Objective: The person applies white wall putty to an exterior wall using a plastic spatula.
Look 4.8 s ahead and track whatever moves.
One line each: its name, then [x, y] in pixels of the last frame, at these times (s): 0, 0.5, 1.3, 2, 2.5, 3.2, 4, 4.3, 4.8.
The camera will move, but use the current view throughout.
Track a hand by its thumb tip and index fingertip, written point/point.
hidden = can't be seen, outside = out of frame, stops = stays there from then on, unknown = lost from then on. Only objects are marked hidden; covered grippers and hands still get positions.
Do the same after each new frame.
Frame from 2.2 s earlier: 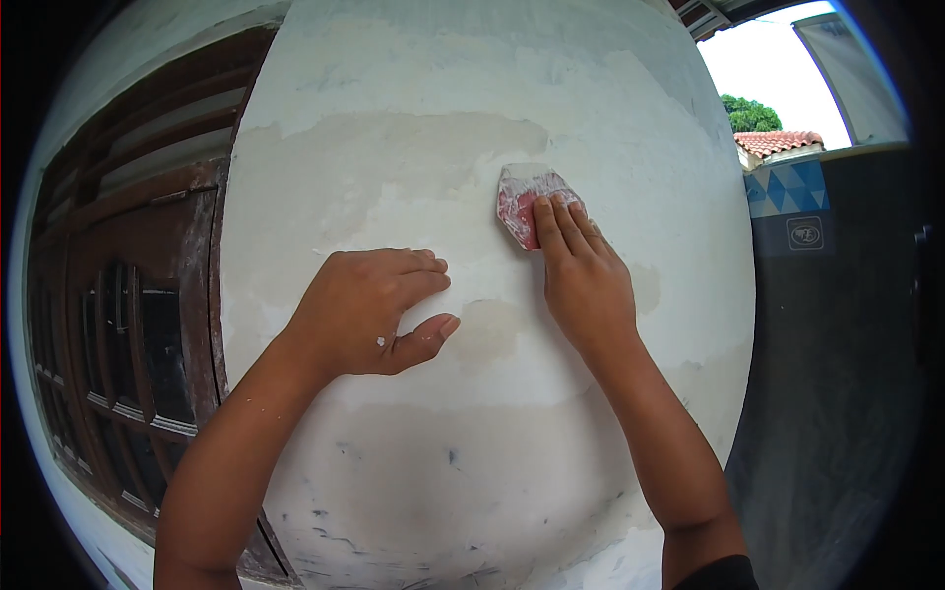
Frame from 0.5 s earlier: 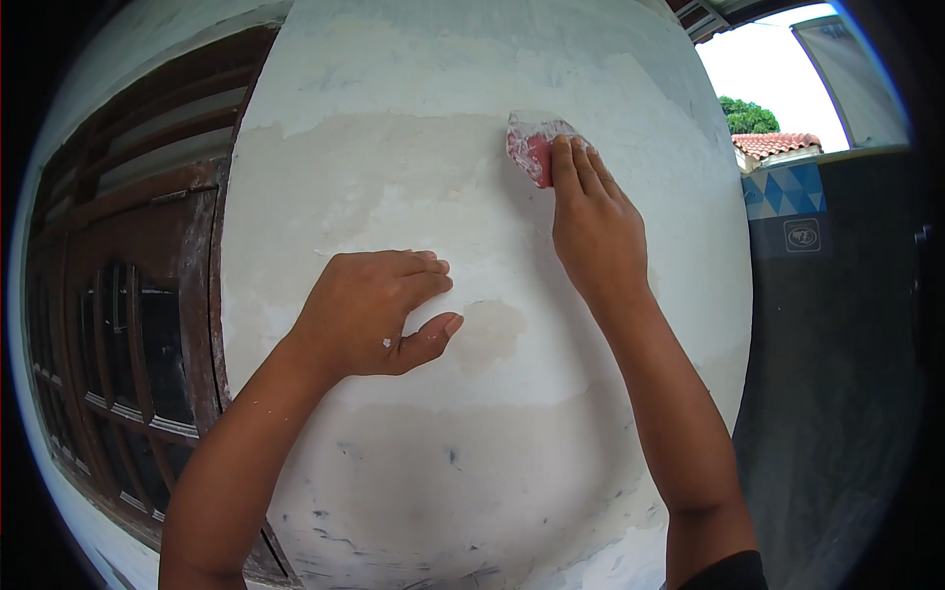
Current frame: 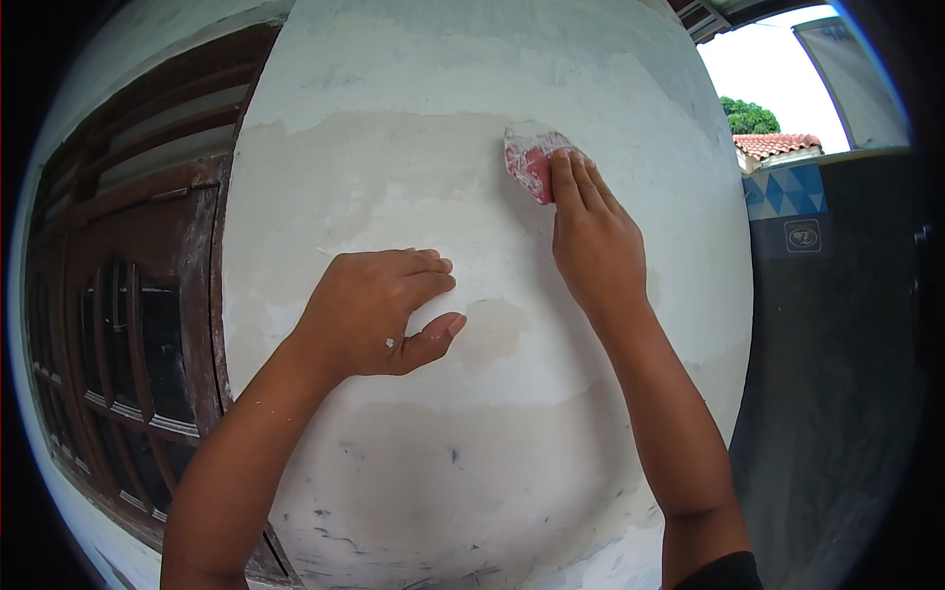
red plastic putty spatula: [540, 164] [549, 184] [544, 179] [539, 222] [604, 469] outside outside stops
right hand: [566, 200]/[566, 158] [577, 218]/[573, 173] [569, 216]/[566, 175] [564, 263]/[562, 218] [622, 496]/[618, 477] outside outside outside outside

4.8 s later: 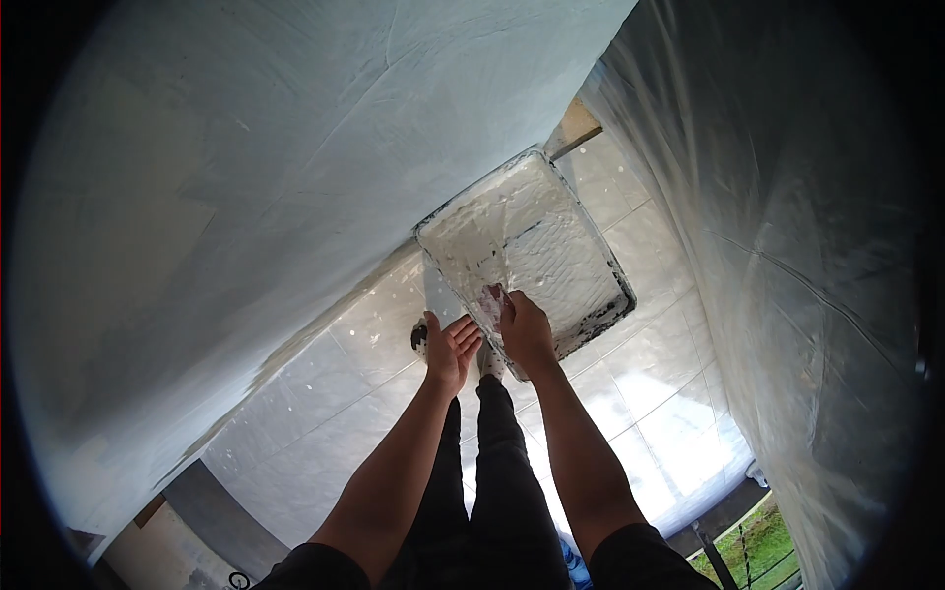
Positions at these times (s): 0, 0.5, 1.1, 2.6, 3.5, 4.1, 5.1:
red plastic putty spatula: [496, 307] [499, 302] [501, 297] [589, 349] hidden hidden hidden
right hand: [509, 305]/[510, 305] [514, 301]/[516, 300] [515, 292]/[519, 292] [631, 369]/[597, 320] unknown

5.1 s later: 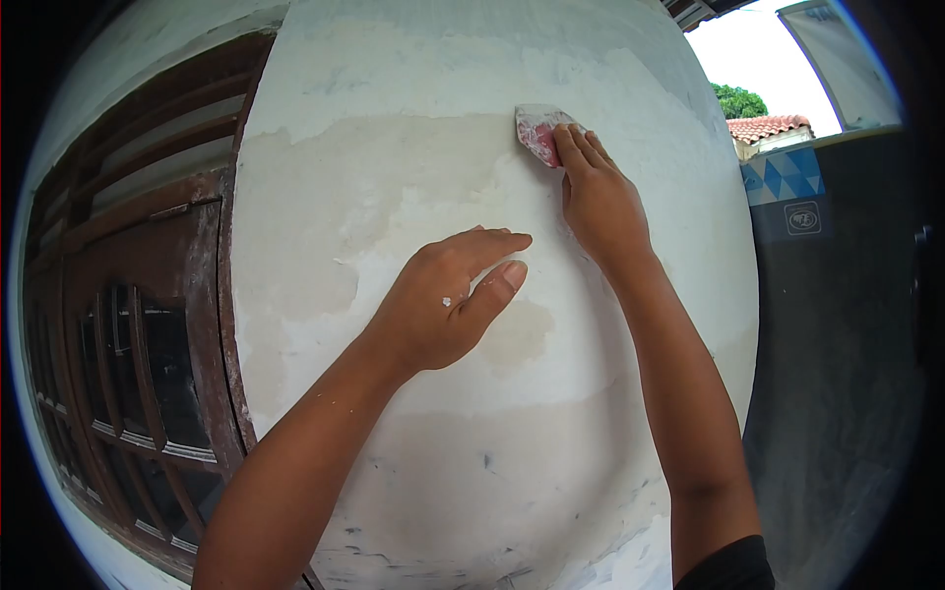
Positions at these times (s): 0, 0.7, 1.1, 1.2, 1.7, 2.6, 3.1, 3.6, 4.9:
red plastic putty spatula: [548, 136] [547, 155] [569, 141] [552, 142] [609, 120] [580, 134] [590, 138] [578, 138] [604, 139]
right hand: [578, 172]/[568, 130] [576, 192]/[563, 147] [598, 179]/[588, 136] [589, 180]/[577, 136] [637, 130]/[635, 119] [610, 130]/[606, 133] [614, 134]/[609, 139] [604, 132]/[602, 135] [631, 138]/[624, 140]

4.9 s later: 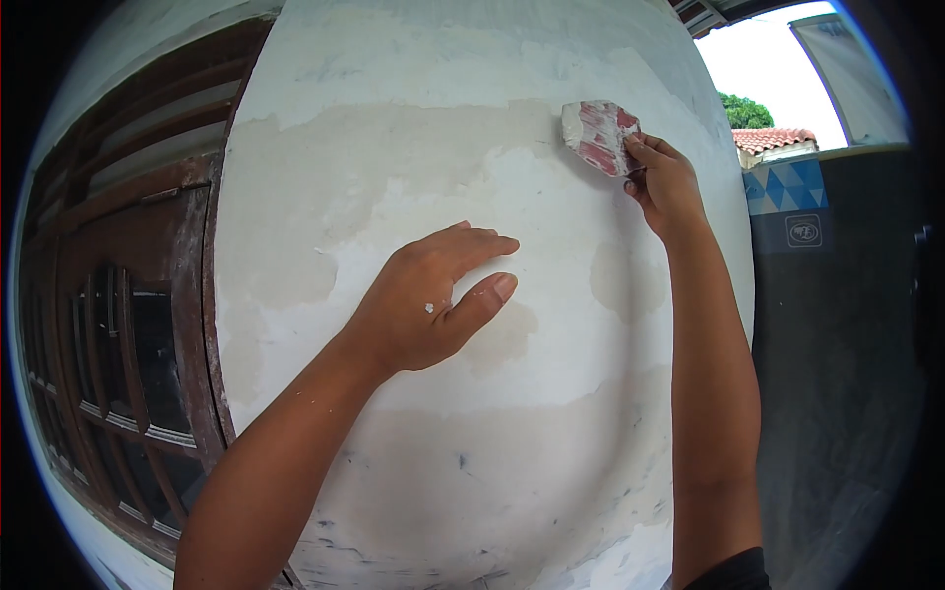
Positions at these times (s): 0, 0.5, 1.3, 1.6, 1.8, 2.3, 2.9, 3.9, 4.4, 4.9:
red plastic putty spatula: [601, 137] [555, 144] [586, 164] [544, 160] [546, 204] [589, 123] [588, 137] [610, 146] stops
right hand: [628, 137]/[621, 139] [585, 179]/[569, 140] [608, 225]/[600, 172] [571, 210]/[556, 160] [575, 253]/[557, 202] [613, 167]/[607, 136] [614, 129]/[607, 137] [636, 142]/[627, 149] stops

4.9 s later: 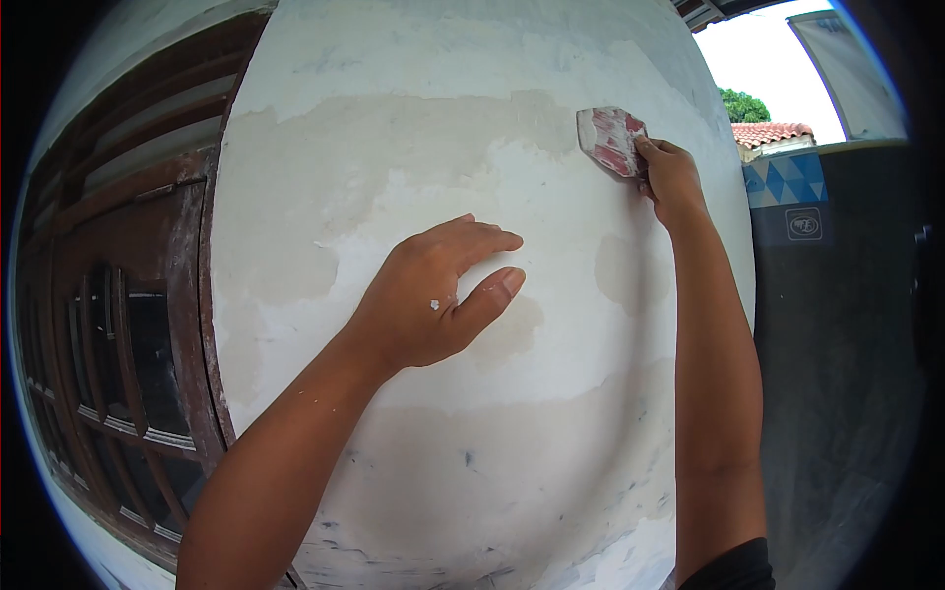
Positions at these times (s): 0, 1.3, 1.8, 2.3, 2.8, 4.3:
red plastic putty spatula: [611, 142] [602, 126] [606, 136] [590, 119] [602, 125] [548, 163]
right hand: [634, 136]/[626, 147] [631, 126]/[620, 133] [634, 132]/[620, 141] [620, 122]/[607, 129] [628, 124]/[617, 137] [572, 209]/[558, 166]

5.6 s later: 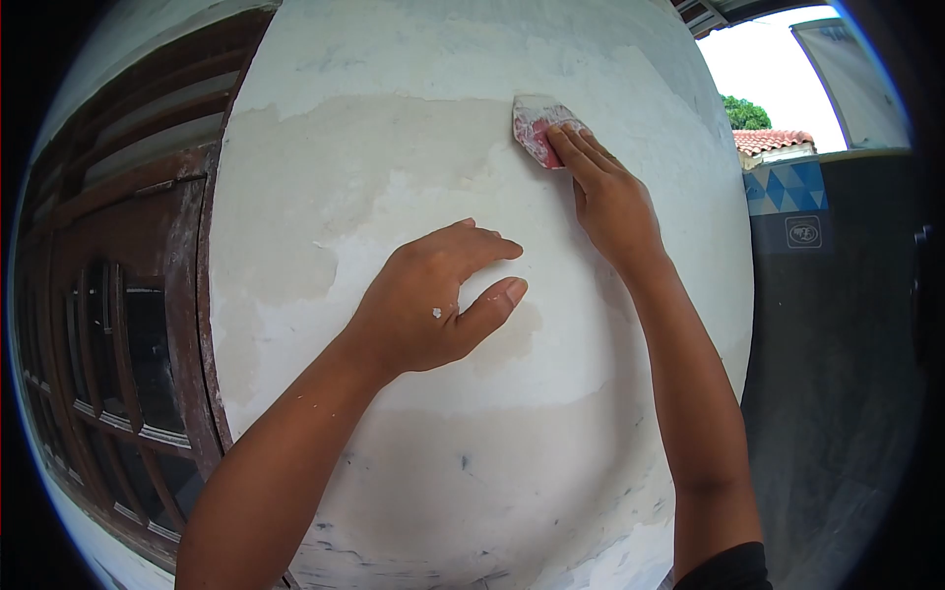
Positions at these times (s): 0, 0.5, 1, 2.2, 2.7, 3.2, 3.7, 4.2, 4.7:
red plastic putty spatula: [545, 130] [551, 116] [563, 120] [593, 252] [631, 513] [673, 589] outside outside outside
left hand: [506, 284]/[509, 256] [506, 286]/[510, 257] [506, 285]/[509, 255] [509, 285]/[512, 253] [509, 574]/[521, 508] outside outside outside outside
right hand: [585, 171]/[558, 129] [593, 151]/[568, 114] [604, 157]/[581, 116] [616, 306]/[610, 255] [649, 540]/[639, 526] outside outside outside outside

